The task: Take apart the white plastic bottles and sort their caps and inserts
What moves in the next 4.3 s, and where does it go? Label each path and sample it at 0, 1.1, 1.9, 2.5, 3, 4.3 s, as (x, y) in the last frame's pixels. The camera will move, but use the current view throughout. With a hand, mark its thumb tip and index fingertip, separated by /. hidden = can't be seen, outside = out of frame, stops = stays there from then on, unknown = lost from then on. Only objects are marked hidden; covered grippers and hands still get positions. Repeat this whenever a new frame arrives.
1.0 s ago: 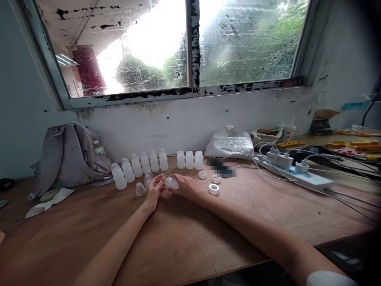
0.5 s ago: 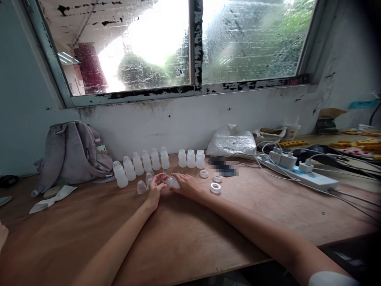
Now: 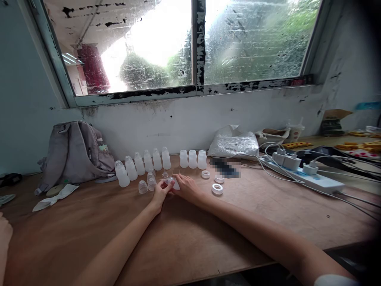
white plastic baby bottle: (176, 184) (179, 169) (175, 175) (174, 180) (175, 181) (169, 188)
white screw collar with nipple: (169, 184) (173, 164) (167, 173) (165, 179) (165, 180) (162, 184)
clear dome cap: (152, 184) (153, 184) (153, 175) (158, 179) (159, 180) (157, 183)
left hand: (172, 181)/(171, 179) (154, 179)/(155, 176) (145, 171)/(149, 176) (152, 173)/(158, 175) (152, 174)/(159, 177) (156, 178)/(156, 177)
right hand: (172, 187)/(173, 176) (174, 175)/(175, 170) (173, 184)/(174, 171) (174, 189)/(171, 174) (172, 189)/(168, 175) (167, 196)/(166, 181)

